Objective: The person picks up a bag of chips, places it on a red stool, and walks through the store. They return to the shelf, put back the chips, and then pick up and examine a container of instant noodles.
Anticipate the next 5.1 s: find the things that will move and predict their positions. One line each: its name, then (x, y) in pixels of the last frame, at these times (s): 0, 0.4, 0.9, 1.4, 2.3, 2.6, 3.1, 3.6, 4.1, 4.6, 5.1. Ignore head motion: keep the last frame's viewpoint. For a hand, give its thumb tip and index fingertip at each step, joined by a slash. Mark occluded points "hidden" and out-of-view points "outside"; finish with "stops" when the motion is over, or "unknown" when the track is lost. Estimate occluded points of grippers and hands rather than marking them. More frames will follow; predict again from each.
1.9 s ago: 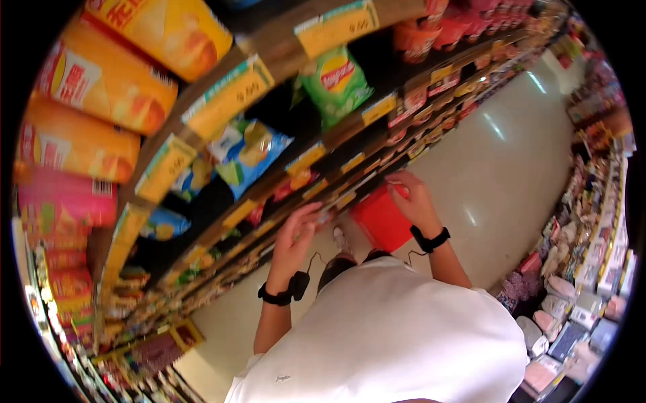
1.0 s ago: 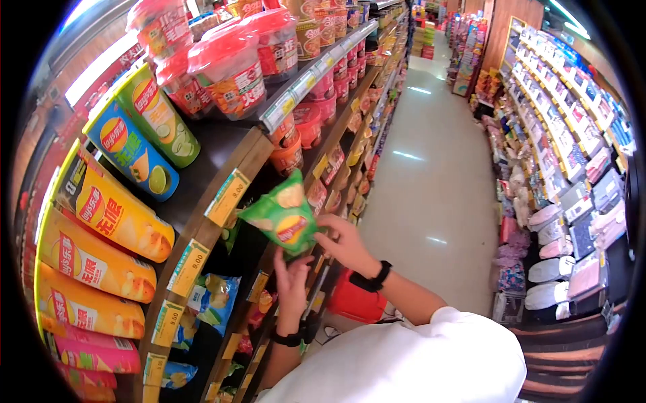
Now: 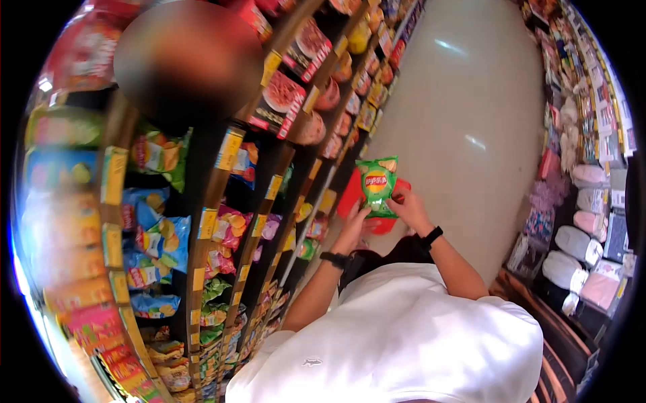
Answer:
bright green Lay's chip bag: (376, 186) (398, 208) (395, 200) (390, 208) (390, 197) stops
left hand: (368, 206)/(363, 194) (385, 214)/(388, 212) (383, 203)/(386, 204) (379, 212)/(379, 213) (379, 204)/(380, 203) (376, 209)/(370, 206) (367, 223)/(363, 218) (381, 223)/(367, 208) (374, 235)/(375, 238) (371, 230)/(370, 230) (366, 228)/(367, 227)
right hand: (389, 197)/(394, 194) (401, 223)/(404, 223) (399, 213)/(402, 215) (395, 220)/(396, 222) (398, 210)/(398, 210) (399, 207)/(400, 210) (416, 216)/(417, 221) (412, 217)/(415, 221) (411, 223)/(412, 228) (407, 221)/(408, 225) (395, 221)/(395, 222)

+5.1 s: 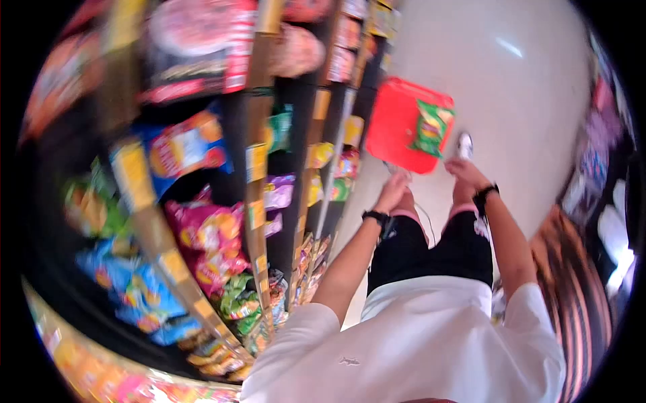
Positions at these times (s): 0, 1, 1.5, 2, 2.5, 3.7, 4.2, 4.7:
olive green Lay's cucumber chip bag: (96, 205) (96, 205) (96, 207) (94, 212) (51, 239) (388, 147) (387, 126) (389, 130)
left hand: (407, 176)/(409, 172) (134, 307)/(116, 281) (107, 267)/(97, 254) (110, 272)/(96, 259) (131, 367)/(88, 323) (382, 178)/(371, 158) (385, 167)/(374, 146) (404, 166)/(390, 137)
right hand: (446, 164)/(445, 162) (80, 292)/(75, 262) (82, 221)/(79, 222) (89, 254)/(75, 248) (99, 359)/(60, 324) (397, 179)/(395, 162) (394, 167)/(392, 153) (422, 161)/(421, 157)

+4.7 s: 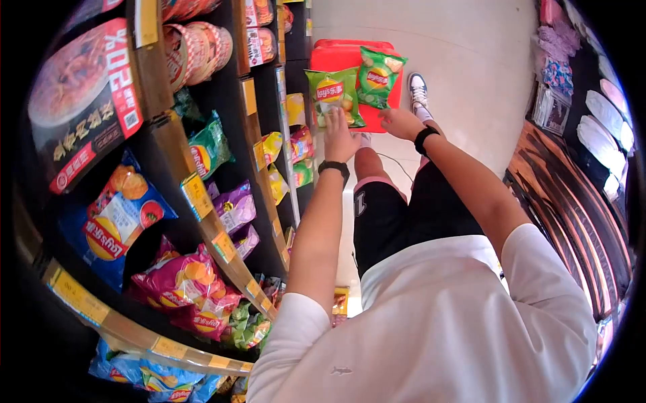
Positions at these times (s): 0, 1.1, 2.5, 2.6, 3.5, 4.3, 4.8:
bright green Lay's chip bag: (378, 78) (402, 81) (170, 243) (113, 278) (68, 315) (67, 304) (67, 304)
left hand: (363, 131)/(338, 105) (398, 103)/(378, 86) (240, 391)/(169, 301) outside/(129, 334) outside/(96, 382) (255, 304)/(239, 278) (274, 352)/(251, 312)
right hand: (382, 120)/(379, 115) (409, 93)/(413, 92) (221, 366)/(165, 290) (133, 397)/(86, 335) (75, 356)/(65, 338) (402, 234)/(367, 201) (442, 262)/(409, 214)

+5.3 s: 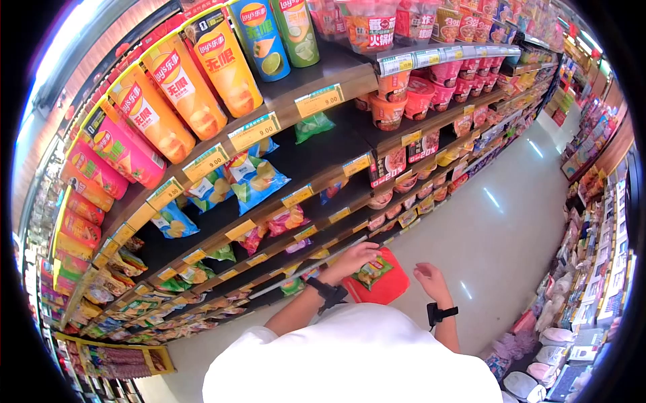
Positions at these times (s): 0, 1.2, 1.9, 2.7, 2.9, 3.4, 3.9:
olive green Lay's cucumber chip bag: (371, 270) (371, 270) (371, 270) (373, 268) (372, 272) (373, 279) (377, 282)
left hand: (375, 252)/(378, 244) (377, 259)/(379, 258) (366, 273)/(365, 271) (372, 274)/(364, 259) (371, 275)/(365, 265) (370, 285)/(363, 279) (378, 292)/(373, 294)
right hand: (416, 269)/(417, 262) (390, 271)/(394, 265) (379, 281)/(388, 283) (376, 280)/(384, 286) (377, 279)/(381, 285) (375, 288)/(378, 294) (383, 293)/(383, 297)

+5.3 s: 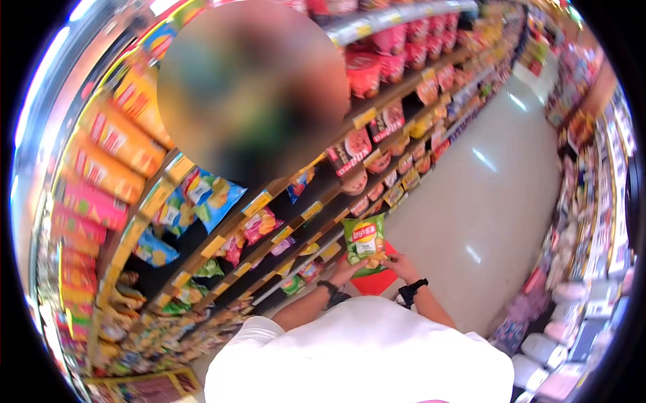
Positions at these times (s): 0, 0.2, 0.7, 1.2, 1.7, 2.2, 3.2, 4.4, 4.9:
olive green Lay's cucumber chip bag: (365, 244) (352, 236) (321, 170) (280, 138) (267, 133) stops
left hand: (366, 257)/(363, 247) (350, 257)/(350, 246) (308, 217)/(304, 198) (265, 172)/(256, 170) (269, 189)/(244, 164) (324, 238)/(318, 219) (399, 265)/(400, 249) (404, 279)/(409, 270) (408, 282)/(413, 273)
right hand: (381, 261)/(383, 259) (370, 258)/(370, 253) (345, 201)/(346, 195) (302, 143)/(302, 136) (316, 162)/(313, 152) (414, 232)/(409, 231) (472, 256)/(468, 260) (464, 268)/(458, 268) (466, 269)/(462, 273)

